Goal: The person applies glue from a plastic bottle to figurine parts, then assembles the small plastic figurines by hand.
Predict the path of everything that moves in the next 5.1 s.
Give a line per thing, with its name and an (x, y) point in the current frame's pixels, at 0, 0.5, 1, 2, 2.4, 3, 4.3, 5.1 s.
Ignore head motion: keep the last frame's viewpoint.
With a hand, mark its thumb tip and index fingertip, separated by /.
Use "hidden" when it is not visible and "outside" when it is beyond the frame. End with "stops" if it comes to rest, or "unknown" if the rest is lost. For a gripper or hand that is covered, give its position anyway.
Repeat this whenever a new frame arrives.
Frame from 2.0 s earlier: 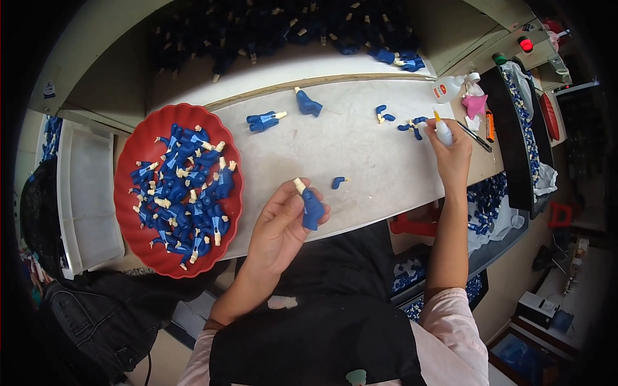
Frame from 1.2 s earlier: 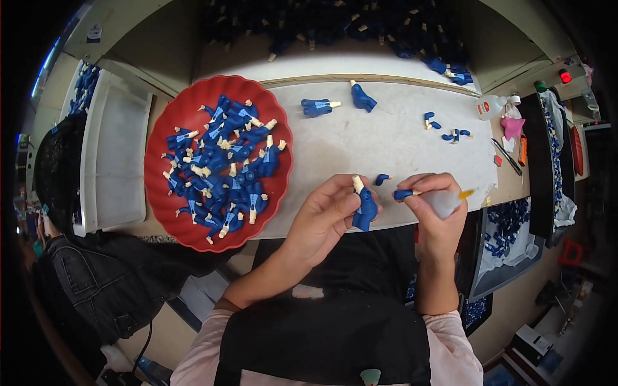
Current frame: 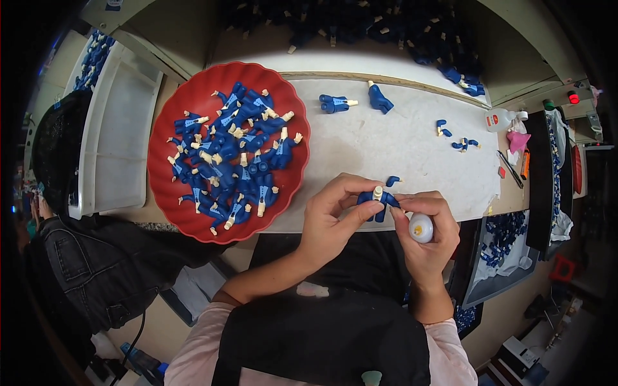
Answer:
white plastic glue bottle with yellow nozzle: (420, 228) (421, 229) (418, 228) (409, 222) (402, 216) (411, 198) (212, 83) (431, 173)
blue figurine body: (377, 203) (375, 205) (379, 205) (372, 199) (364, 191) (376, 177) (166, 106) (391, 148)
small blue figurine arm: (392, 201) (393, 204) (393, 204) (386, 200) (377, 194) hidden (177, 92) hidden
left hand: (376, 206)/(377, 185) (377, 211)/(377, 194) (374, 209)/(374, 195) (373, 202)/(373, 186) (363, 196)/(362, 180) (369, 187)/(368, 168) (177, 109)/(163, 91) (386, 162)/(387, 131)
right hand: (396, 211)/(406, 206) (390, 211)/(403, 199) (387, 214)/(394, 200) (381, 208)/(390, 199) (374, 203)/(381, 193) (387, 187)/(392, 178) (189, 101)/(198, 86) (402, 160)/(403, 149)

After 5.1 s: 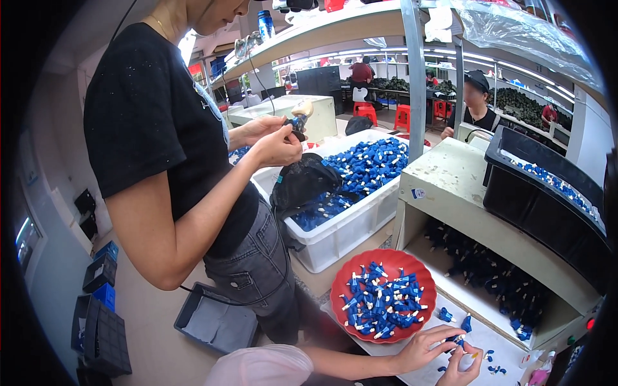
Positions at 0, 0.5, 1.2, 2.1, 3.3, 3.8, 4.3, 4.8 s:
white plastic glue bottle with yellow nozzle: (466, 362) (464, 372) (462, 378) (440, 329) (455, 355) (451, 363) (450, 368) (453, 370)
blue figurine body: (457, 341) (452, 354) (439, 372) (381, 170) (437, 335) (439, 343) (439, 348) (444, 350)
small blue figurine arm: hidden hidden hidden (390, 169) (446, 335) (447, 346) (446, 351) (451, 354)
left hand: (451, 345)/(461, 331) (449, 357)/(460, 342) (438, 359)/(452, 361) (365, 165)/(382, 157) (433, 333)/(441, 325) (437, 343)/(445, 332) (438, 347)/(445, 338) (440, 354)/(449, 337)
right hand: (457, 349)/(461, 345) (455, 359)/(459, 356) (449, 370)/(450, 368) (419, 323)/(428, 317) (442, 343)/(453, 338) (441, 352)/(450, 347) (441, 355)/(448, 352) (446, 358)/(453, 355)

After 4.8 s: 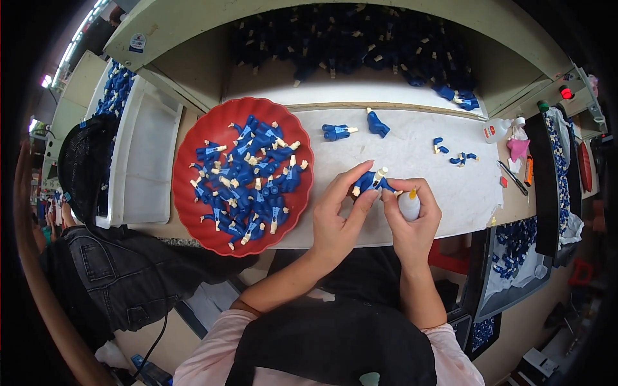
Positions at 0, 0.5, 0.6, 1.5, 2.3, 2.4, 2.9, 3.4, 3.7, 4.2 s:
white plastic glue bottle with yellow nozzle: (409, 205) (409, 205) (408, 208) (421, 222) (449, 234) (447, 231) (452, 231) (464, 233) (468, 235) (438, 256)
blue figurine body: (374, 181) (375, 184) (375, 187) (384, 200) (278, 145) (279, 146) (285, 152) stops
small blue figurine arm: (387, 185) (388, 187) (388, 189) (399, 203) hidden hidden hidden hidden hidden hidden
blue figurine body: (337, 131) (337, 131) (337, 131) (337, 131) (337, 131) (337, 131) (368, 166) (383, 198) (383, 206) (390, 209)
left hand: (373, 195)/(366, 165) (374, 194)/(371, 167) (375, 197)/(373, 171) (387, 209)/(387, 184) (281, 153)/(272, 140) (309, 137)/(303, 119) (374, 173)/(383, 148) (376, 199)/(384, 170) (378, 211)/(385, 179) (380, 210)/(392, 185)
right hand: (386, 195)/(393, 183) (386, 194)/(390, 188) (388, 195)/(392, 189) (399, 211)/(405, 194) (429, 224)/(439, 201) (429, 222)/(438, 199) (438, 237)/(456, 213) (454, 242)/(466, 217) (465, 243)/(484, 225) (405, 265)/(452, 250)

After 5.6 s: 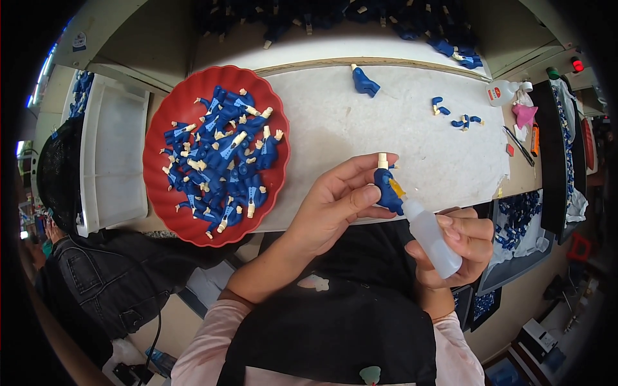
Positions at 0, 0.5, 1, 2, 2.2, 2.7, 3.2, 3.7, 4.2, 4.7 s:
white plastic glue bottle with yellow nozzle: (432, 241) (432, 241) (432, 242) (429, 241) (428, 241) (428, 241) (430, 239) (432, 238) (472, 214) (407, 185)
blue figurine body: (386, 187) (386, 186) (383, 183) (378, 176) (378, 174) (381, 180) (384, 184) (386, 189) (365, 167) (352, 150)
right hand: (393, 248)/(447, 237) (393, 248)/(447, 234) (393, 247)/(447, 234) (392, 246)/(443, 234) (391, 247)/(441, 233) (390, 248)/(442, 233) (398, 248)/(443, 230) (403, 246)/(446, 229) (448, 217)/(486, 206) (404, 181)/(396, 164)

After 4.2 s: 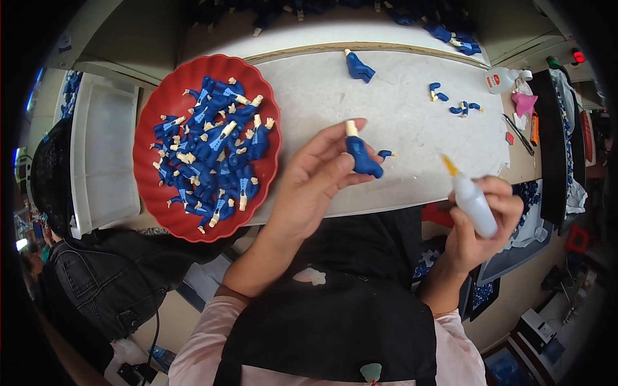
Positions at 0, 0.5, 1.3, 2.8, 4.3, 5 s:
white plastic glue bottle with yellow nozzle: (473, 204) (404, 174) (441, 184) (428, 208) (404, 207) (441, 203)
blue figurine body: (360, 155) (346, 138) (381, 171) (382, 174) (378, 171) (376, 156)
small blue figurine arm: (385, 153) (382, 159) (395, 169) hidden hidden (366, 168)
left hand: (350, 158)/(361, 124) (338, 139)/(341, 111) (376, 174)/(384, 147) (376, 180)/(382, 153) (370, 151)/(386, 142) (350, 139)/(374, 132)
right hand: (448, 207)/(488, 195) (401, 170)/(392, 152) (398, 181)/(409, 169) (399, 180)/(400, 170) (404, 184)/(384, 176) (407, 183)/(419, 171)

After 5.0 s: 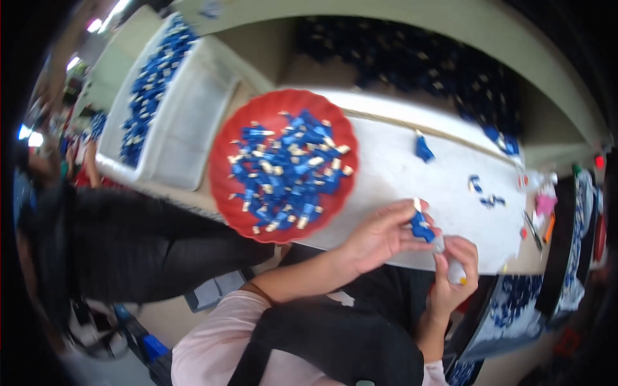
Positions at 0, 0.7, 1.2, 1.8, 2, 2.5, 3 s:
white plastic glue bottle with yellow nozzle: (456, 273) (455, 283) (452, 282) (440, 287) (434, 290) (435, 290) (438, 278)
blue figurine body: (421, 225) (424, 242) stops
small blue figurine arm: (419, 230) (417, 243) (413, 243) (418, 240) (414, 243) (414, 243) (415, 235)
left hand: (408, 207)/(425, 207) (415, 222)/(431, 227) (413, 225)/(429, 227) (417, 224)/(435, 223) (414, 226)/(434, 223) stops
right hand: (436, 251)/(448, 245) (431, 261)/(446, 254) (427, 260)/(441, 253) (420, 260)/(433, 253) (417, 262)/(429, 256) (415, 264)/(427, 258) (418, 257)/(431, 248)

